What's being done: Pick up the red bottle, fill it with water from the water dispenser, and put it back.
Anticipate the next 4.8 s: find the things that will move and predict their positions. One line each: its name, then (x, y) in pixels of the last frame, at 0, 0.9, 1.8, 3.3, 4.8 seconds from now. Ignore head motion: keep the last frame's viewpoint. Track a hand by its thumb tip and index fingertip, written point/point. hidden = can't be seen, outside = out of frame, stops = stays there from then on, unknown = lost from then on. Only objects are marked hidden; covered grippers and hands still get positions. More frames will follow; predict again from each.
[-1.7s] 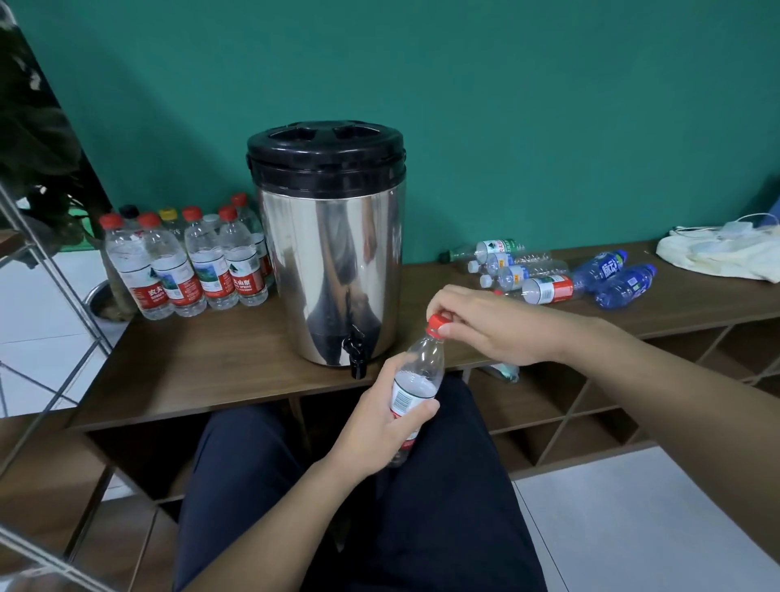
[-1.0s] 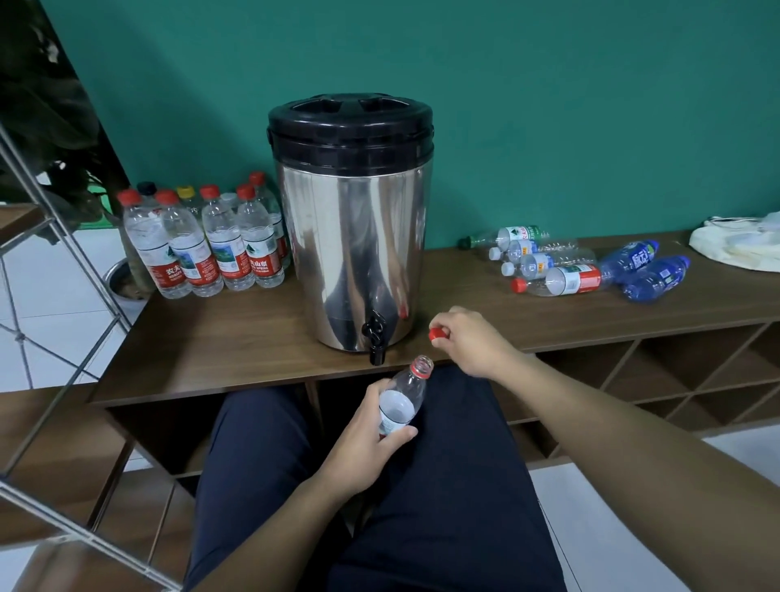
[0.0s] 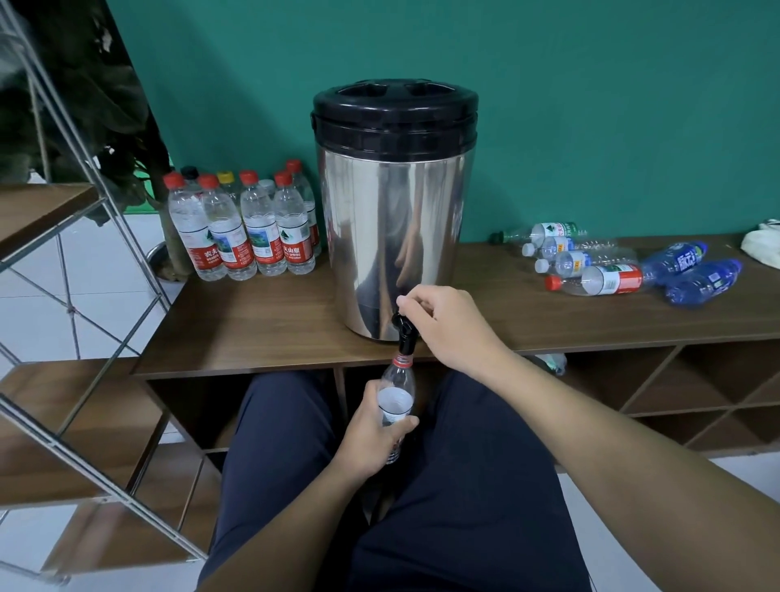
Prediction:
black dispenser tap lever: (407, 321) (427, 323) stops
right hand: (404, 298)/(411, 325) (392, 385)/(401, 369) (391, 415)/(403, 378) stops

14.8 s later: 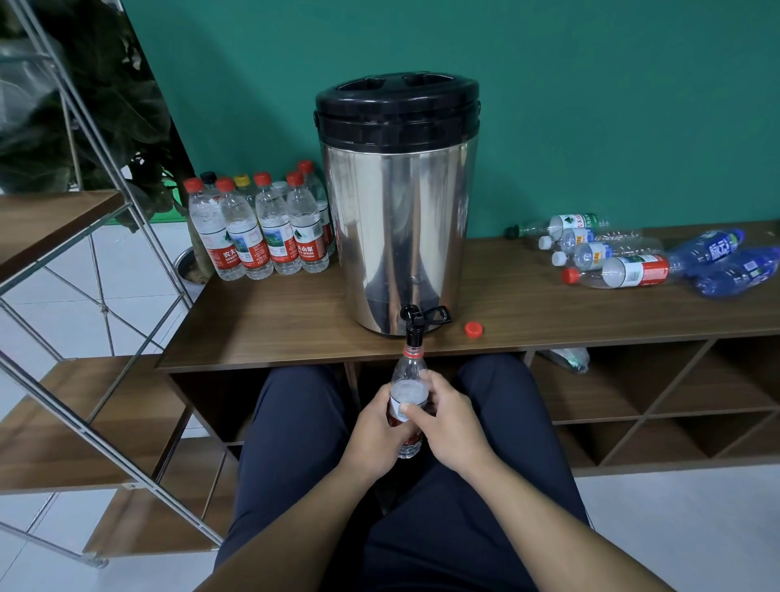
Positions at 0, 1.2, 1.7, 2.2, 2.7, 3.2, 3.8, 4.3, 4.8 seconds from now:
right hand: (405, 407)/(417, 372) (403, 407)/(409, 379) (404, 407)/(409, 378) (405, 407)/(410, 377) (405, 407)/(409, 376) (405, 406)/(410, 374) (408, 408)/(413, 373) (410, 403)/(414, 369) (429, 346)/(427, 333)

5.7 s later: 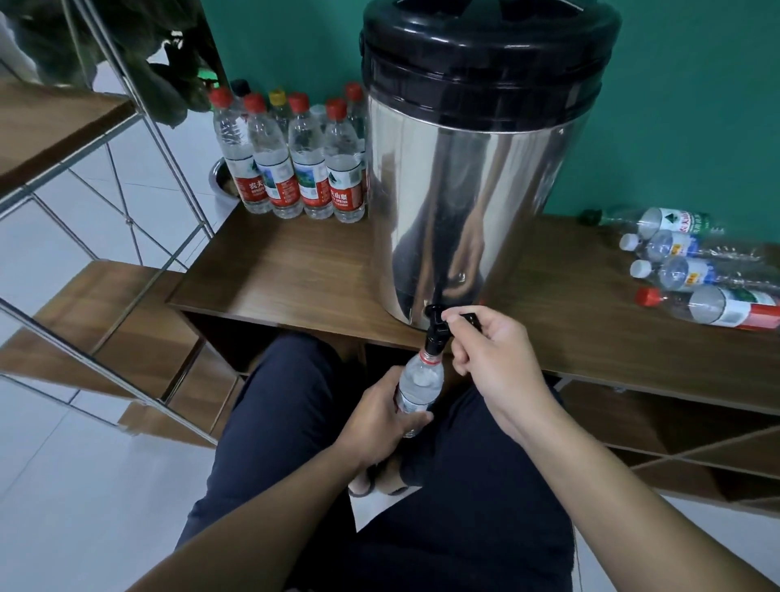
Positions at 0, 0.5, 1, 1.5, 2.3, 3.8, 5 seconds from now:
clear bottle with red label: (418, 391) (418, 388) (418, 387) (413, 386) (402, 418) (272, 242) (280, 232)
red bottle cap: (507, 338) (507, 338) (507, 338) (507, 338) (436, 394) (248, 176) (258, 168)
black dispenser tap lever: (466, 321) (465, 322) (469, 324) (440, 324) stops
left hand: (429, 414)/(421, 377) (429, 411)/(418, 377) (426, 412)/(421, 376) (420, 411)/(418, 377) (409, 453)/(409, 400) (290, 259)/(277, 223) (288, 248)/(236, 203)
right hand: (454, 316)/(443, 320) (454, 317)/(444, 322) (457, 320)/(448, 324) (489, 336)/(505, 315) (432, 406)/(429, 390) (251, 169)/(239, 165) (259, 179)/(293, 171)

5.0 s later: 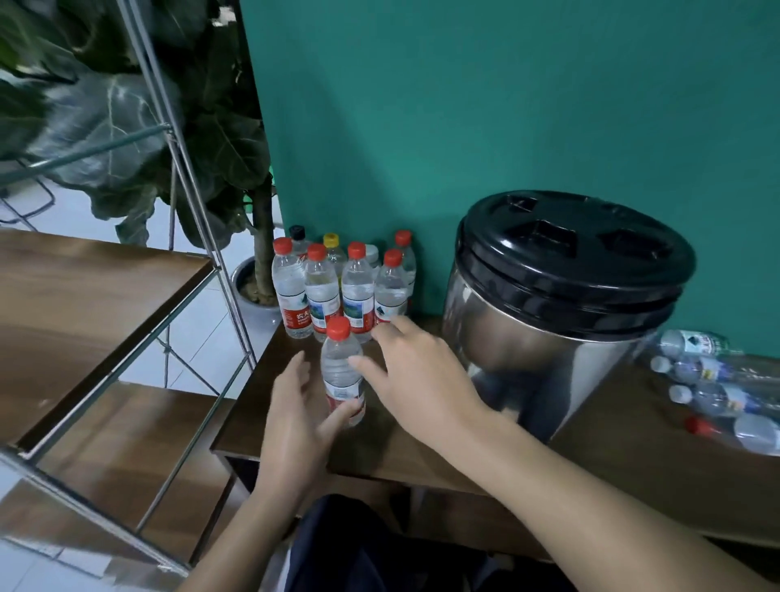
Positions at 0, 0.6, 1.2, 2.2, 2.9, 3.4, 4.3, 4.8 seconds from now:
clear bottle with red label: (746, 433) (746, 433) (747, 435) (688, 461) (594, 573) (526, 581) (476, 541) (481, 540)
red bottle cap: (696, 425) (696, 425) (700, 426) (747, 411) (682, 521) (592, 477) hidden hidden
left hand: (361, 401)/(305, 352) (692, 452)/(715, 457) (731, 440)/(703, 408) (761, 525)/(726, 468) outside/(624, 567) outside/(541, 563) (499, 582)/(490, 528) (506, 579)/(496, 519)
right hand: (353, 350)/(377, 334) (732, 458)/(725, 418) (765, 456)/(773, 407) (718, 468)/(737, 457) (688, 532)/(700, 537) (589, 490)/(590, 474) (547, 466)/(551, 493) (558, 469)/(537, 484)

